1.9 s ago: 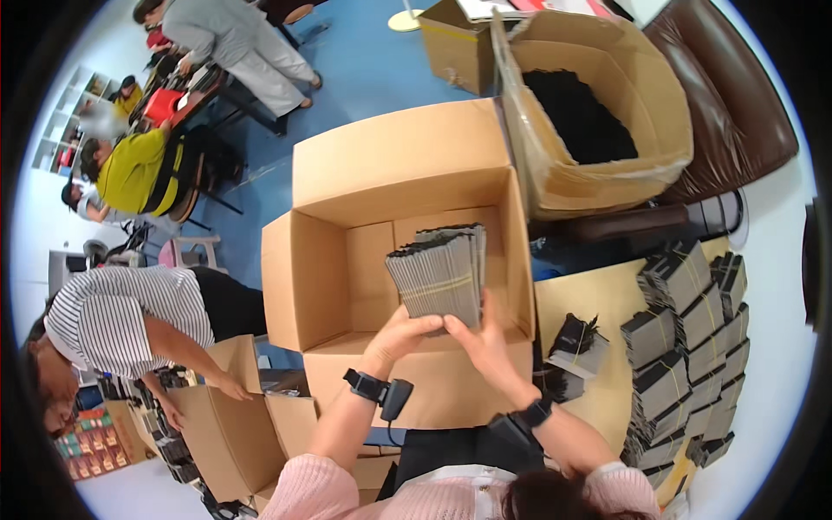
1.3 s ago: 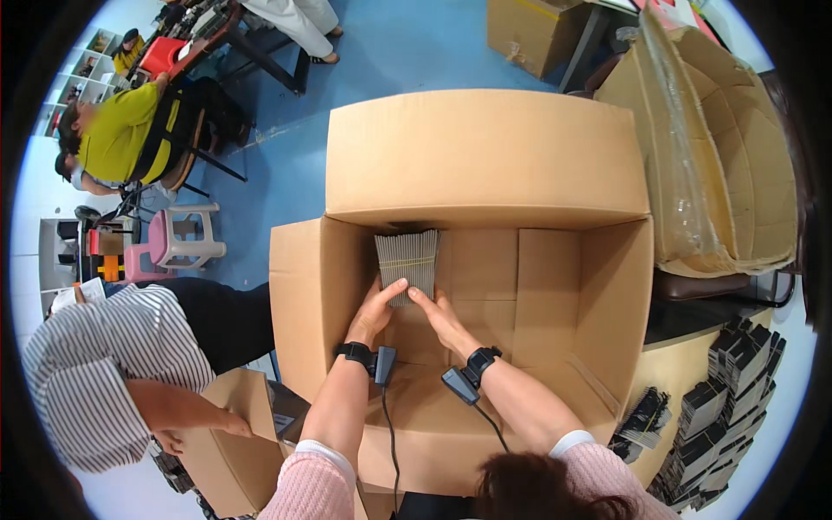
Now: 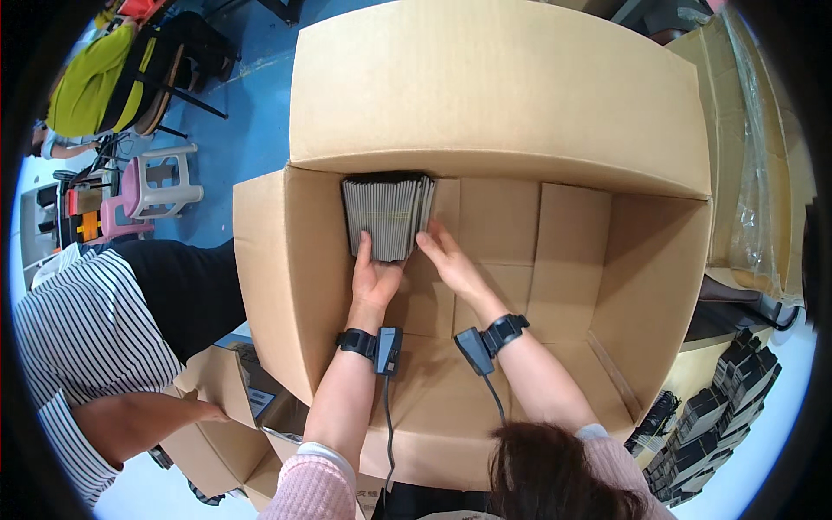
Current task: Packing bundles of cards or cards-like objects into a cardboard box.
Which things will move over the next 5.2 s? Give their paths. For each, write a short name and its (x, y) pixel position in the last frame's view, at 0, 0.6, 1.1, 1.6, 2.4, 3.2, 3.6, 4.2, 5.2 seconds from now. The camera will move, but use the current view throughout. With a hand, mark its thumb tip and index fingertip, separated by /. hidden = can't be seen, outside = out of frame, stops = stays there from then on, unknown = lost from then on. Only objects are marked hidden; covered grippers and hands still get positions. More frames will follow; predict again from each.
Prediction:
banded stack of grey cards: (387, 217) (389, 216) (397, 218) (398, 220) (486, 244) (603, 226) (613, 230) stops
banded bundle of grey cards with black strings: (659, 416) (659, 416) (659, 416) (659, 416) (659, 416) (659, 416) (659, 416) (659, 416) (666, 439)
thin bundle of cards with black strings: (626, 448) (626, 448) (626, 448) (626, 448) (626, 448) (626, 448) (626, 448) (626, 448) (640, 427)
left hand: (360, 231)/(380, 218) (373, 224)/(391, 217) (365, 236)/(397, 229) (363, 238)/(389, 226) (440, 255)/(444, 240) (580, 206)/(572, 205) (559, 197)/(540, 197) (599, 492)/(595, 479) (629, 453)/(621, 441)
right hand: (423, 235)/(436, 227) (496, 452)/(497, 407) (503, 456)/(504, 409) (421, 252)/(448, 218) (456, 284)/(481, 251) (581, 242)/(572, 233) (574, 280)/(578, 269) (642, 447)/(686, 419) (652, 472)/(664, 432)

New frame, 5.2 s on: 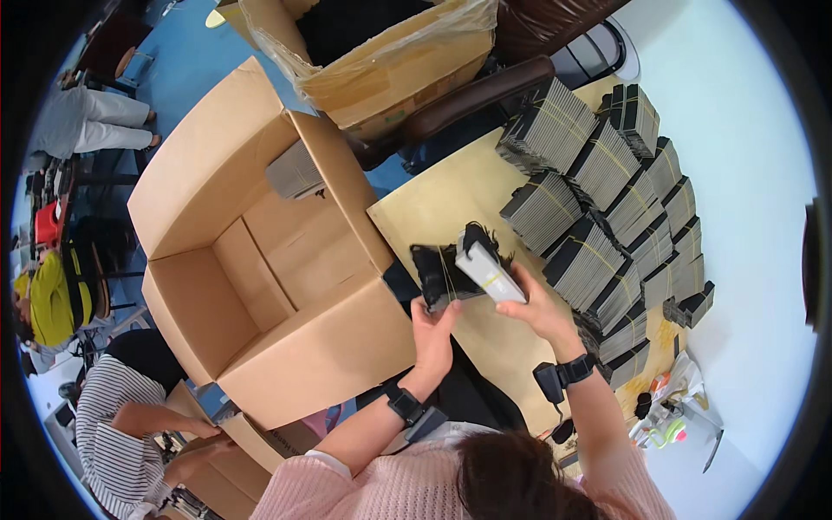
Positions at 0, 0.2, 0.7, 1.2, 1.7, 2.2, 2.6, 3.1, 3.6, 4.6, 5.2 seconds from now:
banded bundle of grey cards with black strings: (489, 265) (494, 242) (503, 240) (491, 244) (482, 268) (486, 262) (481, 269) (472, 261) (463, 266) (566, 217) (552, 220)
thin bundle of cards with black strings: (438, 274) (447, 241) (461, 241) (443, 259) hidden hidden hidden hidden hidden hidden hidden
left hand: (457, 305)/(440, 300) (450, 274)/(428, 254) (469, 249)/(448, 222) (453, 266)/(433, 229) (451, 284)/(457, 245) (467, 287)/(462, 229) (463, 287)/(450, 230) (450, 284)/(445, 233) (450, 300)/(439, 240) (551, 227)/(531, 190) (524, 175)/(512, 186)
right hand: (496, 309)/(508, 261) (510, 270)/(495, 254) (521, 260)/(491, 246) (498, 274)/(485, 257) (489, 306)/(480, 278) (481, 293)/(505, 238) (470, 288)/(495, 234) (468, 279)/(482, 242) (471, 311)/(502, 263) (556, 251)/(552, 243) (548, 253)/(557, 261)

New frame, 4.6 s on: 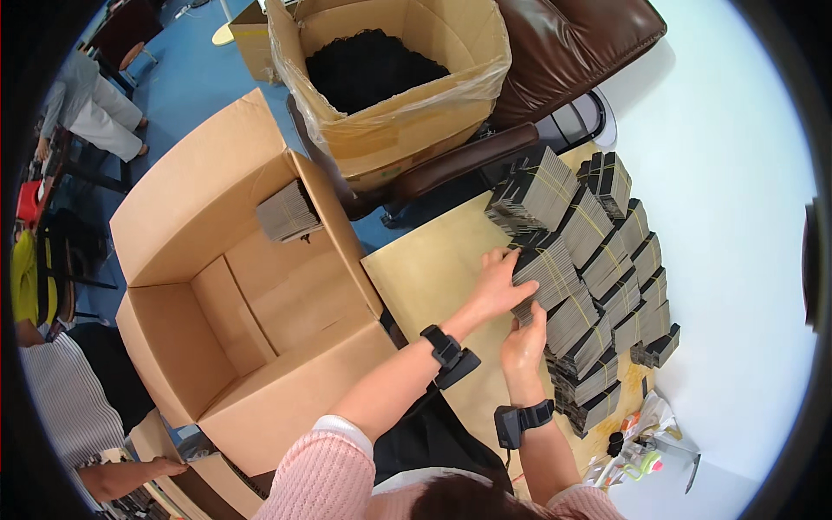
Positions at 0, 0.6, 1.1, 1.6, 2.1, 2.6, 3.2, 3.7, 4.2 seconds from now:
banded bundle of grey cards with black strings: (546, 274) (531, 278) (520, 286) (524, 281) (510, 287) (493, 300) (361, 298) (303, 303) (336, 271)
left hand: (533, 283)/(515, 250) (509, 236)/(495, 246) (512, 244)/(500, 254) (516, 244)/(500, 252) (527, 265)/(516, 253) (510, 296)/(496, 260) (262, 269)/(322, 259) (261, 307)/(284, 290) (307, 292)/(320, 269)
right hand: (536, 305)/(532, 298) (530, 307)/(534, 315) (526, 318)/(511, 305) (527, 314)/(509, 302) (536, 301)/(517, 288) (522, 310)/(502, 299) (357, 317)/(361, 274) (267, 308)/(276, 289) (305, 277)/(308, 252)

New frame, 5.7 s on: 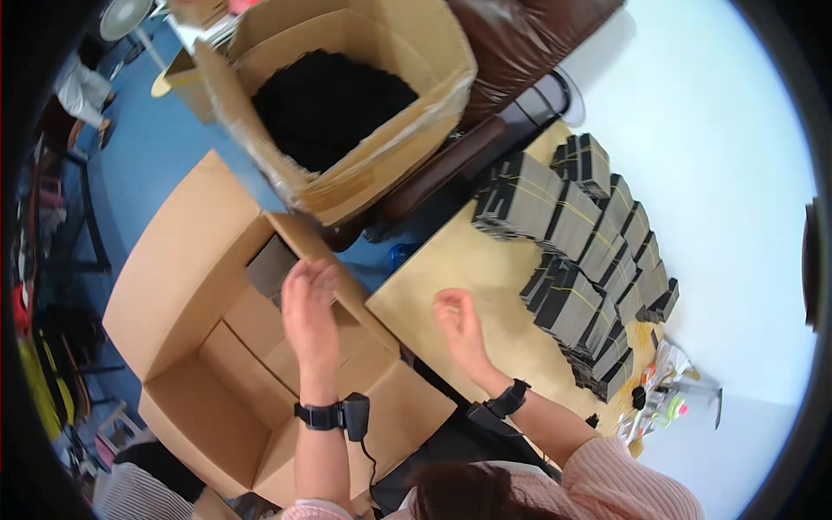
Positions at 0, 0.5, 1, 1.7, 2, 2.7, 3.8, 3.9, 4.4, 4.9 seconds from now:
banded stack of grey cards: (519, 196) (521, 201) (508, 220) (430, 312) (283, 402) (323, 348) (338, 331) stops
left hand: (298, 287)/(308, 264) (511, 176)/(475, 182) (500, 203)/(474, 202) (440, 328)/(383, 261) (279, 375)/(296, 350) (328, 331)/(344, 333) (300, 322)/(319, 322) (295, 327)/(311, 328) (530, 339)/(513, 294) (570, 301)/(550, 277)
right hand: (437, 307)/(441, 298) (546, 227)/(518, 227) (511, 245)/(491, 241) (460, 333)/(443, 308) (303, 395)/(310, 370) (338, 340)/(338, 337) (383, 355)/(401, 318) (389, 353)/(408, 318) (557, 350)/(537, 341) (563, 322)/(544, 310)

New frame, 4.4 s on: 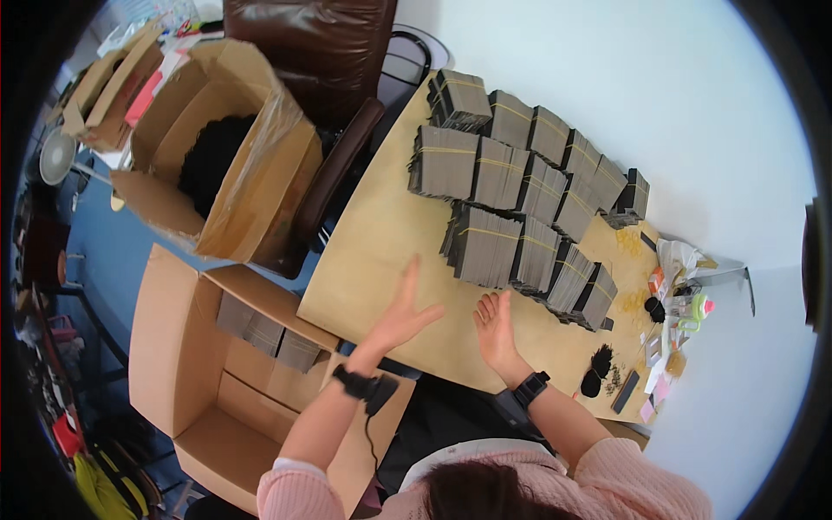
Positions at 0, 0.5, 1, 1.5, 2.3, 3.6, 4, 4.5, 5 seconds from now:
banded stack of grey cards: (484, 247) (481, 239) (480, 245) (464, 247) (462, 290) (243, 358) (236, 351) (235, 347) (220, 349)
left hand: (434, 296)/(413, 258) (484, 241)/(466, 224) (481, 248)/(460, 230) (464, 242)/(450, 220) (471, 303)/(440, 258) (237, 368)/(231, 338) (227, 359)/(233, 353) (226, 351)/(228, 349) (235, 340)/(228, 328)
right hand: (503, 295)/(490, 292) (490, 264)/(473, 259) (497, 263)/(475, 256) (469, 281)/(463, 270) (480, 304)/(464, 298) (244, 362)/(248, 358) (235, 351)/(238, 349) (239, 383)/(251, 378) (383, 261)/(387, 255)

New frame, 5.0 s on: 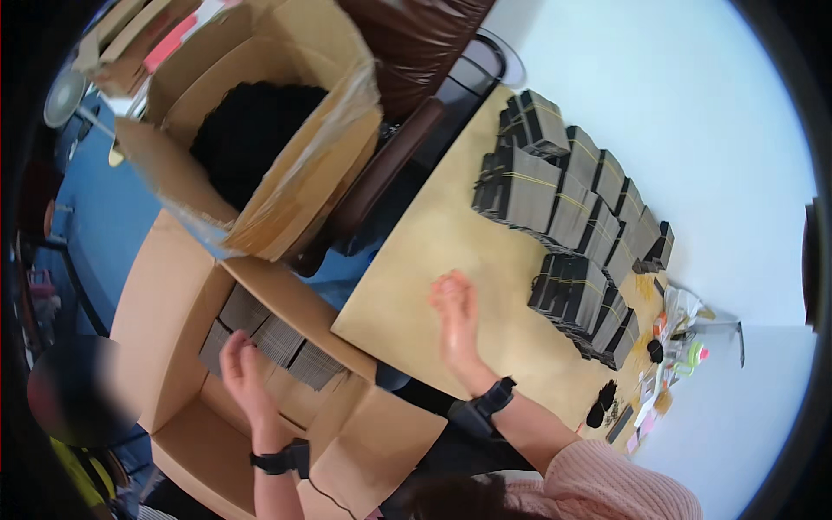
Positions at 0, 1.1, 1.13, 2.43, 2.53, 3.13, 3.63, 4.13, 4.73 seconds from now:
banded stack of grey cards: (517, 188) (506, 183) (506, 183) (267, 391) (270, 382) (266, 377) (263, 379) (264, 380) (266, 369)
left hand: (251, 350)/(242, 334) (501, 176)/(480, 171) (502, 177)/(482, 172) (269, 408)/(271, 389) (274, 399)/(275, 381) (268, 396)/(276, 383) (257, 390)/(266, 379) (250, 385)/(262, 375) (245, 376)/(260, 367)
right hand: (449, 286)/(446, 276) (511, 201)/(496, 202) (514, 199)/(494, 199) (260, 396)/(266, 377) (268, 387)/(273, 366) (264, 389)/(274, 380) (268, 386)/(272, 378) (271, 384)/(276, 379) (270, 369)/(270, 367)

